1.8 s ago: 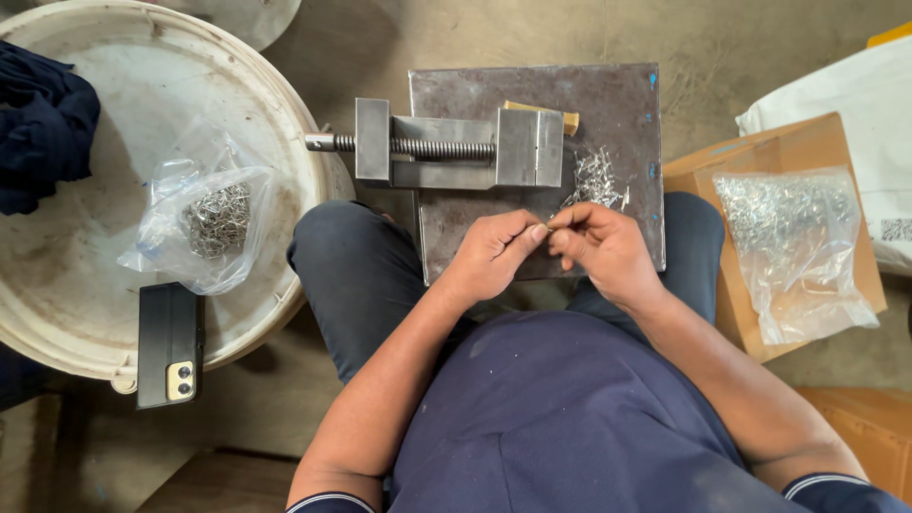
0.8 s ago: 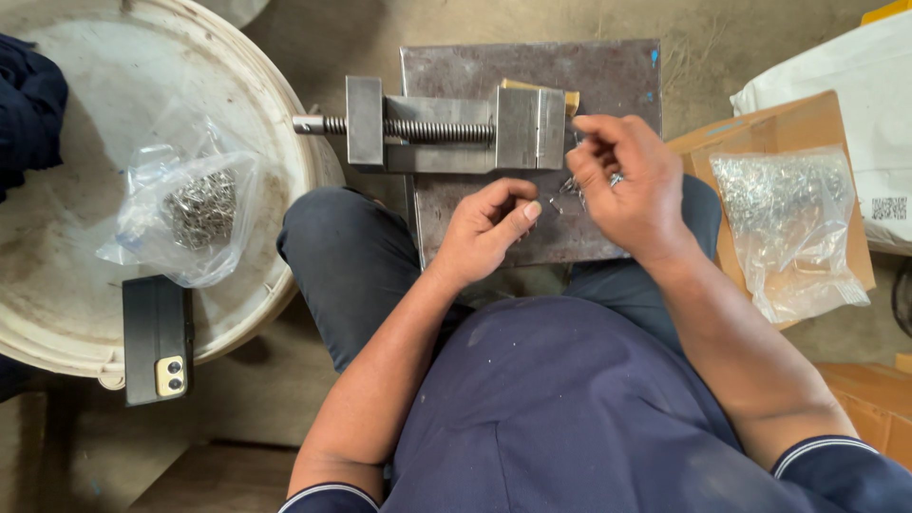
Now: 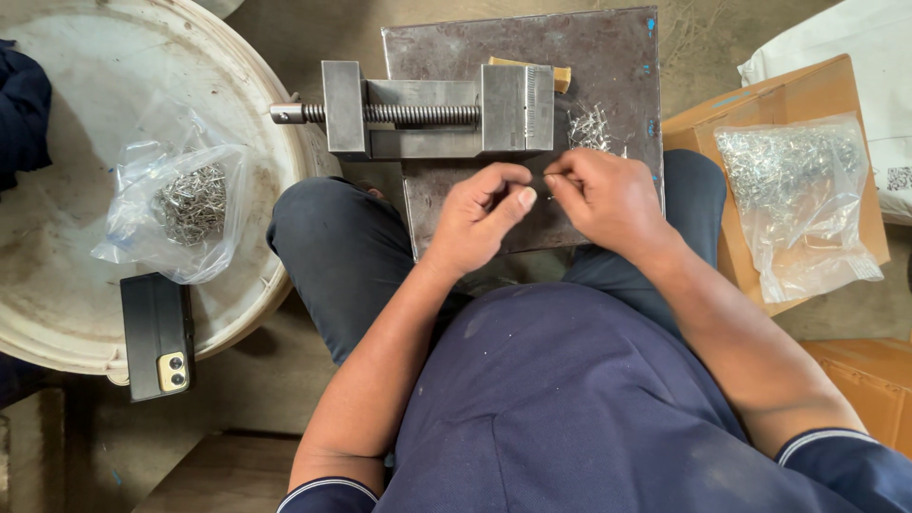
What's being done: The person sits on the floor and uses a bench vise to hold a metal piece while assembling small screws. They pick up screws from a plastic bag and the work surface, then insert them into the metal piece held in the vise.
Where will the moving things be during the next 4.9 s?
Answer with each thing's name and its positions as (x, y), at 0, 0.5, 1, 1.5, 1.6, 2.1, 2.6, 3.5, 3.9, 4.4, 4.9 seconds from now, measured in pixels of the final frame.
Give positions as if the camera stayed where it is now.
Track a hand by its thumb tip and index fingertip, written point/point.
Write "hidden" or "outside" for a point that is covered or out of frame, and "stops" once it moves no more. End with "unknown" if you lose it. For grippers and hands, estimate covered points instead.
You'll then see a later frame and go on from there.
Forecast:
small metal pin: hidden (542, 200) (543, 194) hidden hidden hidden (539, 200) (548, 142) (533, 138) hidden hidden
small metal pin: hidden hidden hidden hidden hidden hidden hidden hidden hidden (536, 196) (538, 133)
left hand: (532, 196)/(533, 182) (546, 210)/(540, 214) (542, 207)/(525, 214) (541, 206)/(532, 212) (538, 205)/(533, 210) (537, 203)/(534, 207) (539, 211)/(526, 222) (535, 204)/(532, 220) (534, 204)/(532, 222) (531, 208)/(533, 224) (533, 208)/(533, 206)
right hand: (553, 181)/(558, 175) (555, 190)/(555, 184) (558, 195)/(560, 186) (629, 163)/(615, 172) (625, 163)/(613, 174) (619, 170)/(617, 177) (552, 201)/(550, 189) (563, 142)/(568, 137) (542, 135)/(548, 130) (547, 200)/(543, 185) (548, 132)/(551, 125)

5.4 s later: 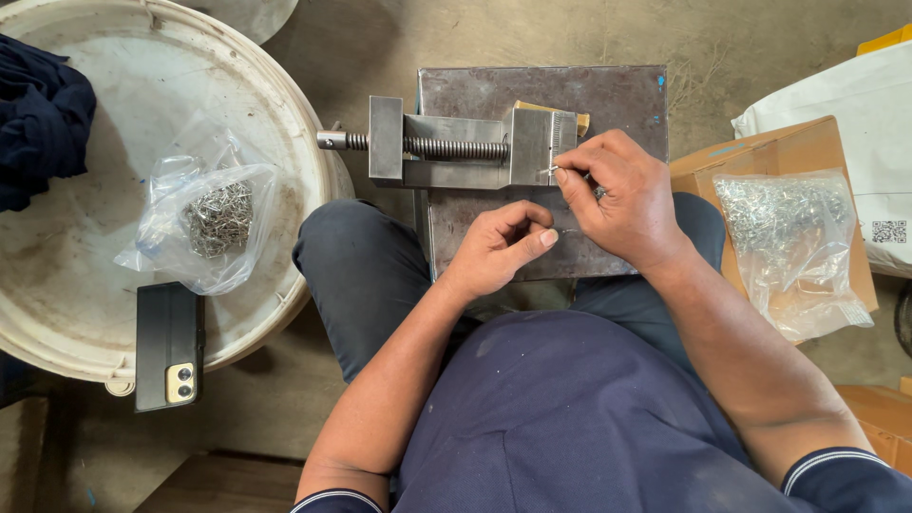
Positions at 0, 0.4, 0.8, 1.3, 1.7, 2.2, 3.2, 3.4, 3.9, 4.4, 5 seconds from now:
small metal pin: hidden hidden hidden (563, 226) (559, 223) (552, 180) hidden hidden hidden hidden hidden
small metal pin: hidden hidden hidden hidden hidden hidden (570, 218) (566, 220) (556, 226) (557, 207) (558, 179)
left hand: (552, 237)/(549, 236) (545, 230)/(546, 228) (544, 227)/(547, 224) (557, 238)/(557, 241) (551, 231)/(549, 238) (550, 229)/(550, 226) (538, 224)/(540, 223) (538, 225)/(540, 224) (549, 231)/(548, 230) (544, 223)/(552, 231) (550, 230)/(553, 228)
right hand: (561, 172)/(561, 164) (585, 211)/(587, 203) (569, 232)/(571, 228) (577, 223)/(570, 223) (570, 225)/(574, 220) (562, 182)/(566, 176) (581, 225)/(577, 217) (566, 229)/(568, 222) (577, 225)/(573, 228) (574, 199)/(580, 195) (570, 181)/(572, 178)

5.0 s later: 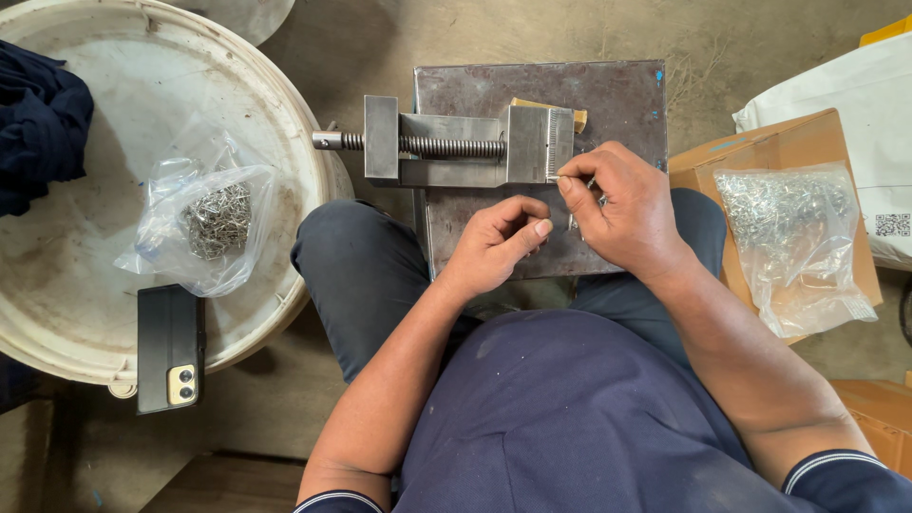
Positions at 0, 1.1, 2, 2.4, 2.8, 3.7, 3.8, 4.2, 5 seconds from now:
small metal pin: hidden hidden (570, 212) (578, 214) (562, 223) (553, 179) (552, 180) (553, 181) hidden
left hand: (546, 227)/(550, 225) (547, 228)/(549, 224) (542, 223)/(544, 217) (548, 230)/(546, 218) (559, 238)/(558, 222) (545, 233)/(549, 204) (546, 233)/(549, 202) (548, 234)/(550, 202) (543, 231)/(549, 215)
right hand: (565, 178)/(568, 175) (568, 180)/(571, 172) (575, 220)/(579, 215) (583, 217)/(586, 215) (584, 217)/(579, 222) (565, 180)/(570, 177) (564, 180)/(569, 177) (562, 183)/(565, 180) (564, 207)/(575, 204)

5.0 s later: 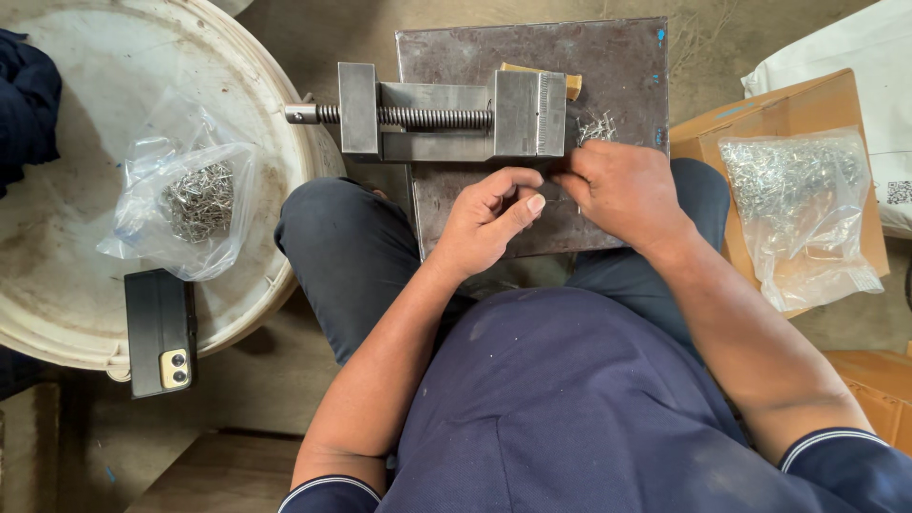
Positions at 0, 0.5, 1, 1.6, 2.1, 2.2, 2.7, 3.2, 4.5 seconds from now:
small metal pin: hidden (555, 194) (551, 205) (542, 157) (541, 151) hidden hidden hidden hidden
left hand: (536, 203)/(543, 186) (556, 218)/(546, 203) (550, 217)/(541, 224) (542, 211)/(547, 170) (544, 213)/(549, 167) (542, 210)/(548, 166) (543, 216)/(548, 165) (549, 207)/(550, 154) (293, 18)/(266, 4)
right hand: (559, 177)/(571, 174) (562, 184)/(563, 175) (564, 208)/(564, 197) (552, 159)/(560, 156) (549, 153)/(551, 142) (557, 157)/(556, 144) (586, 208)/(589, 199) stops

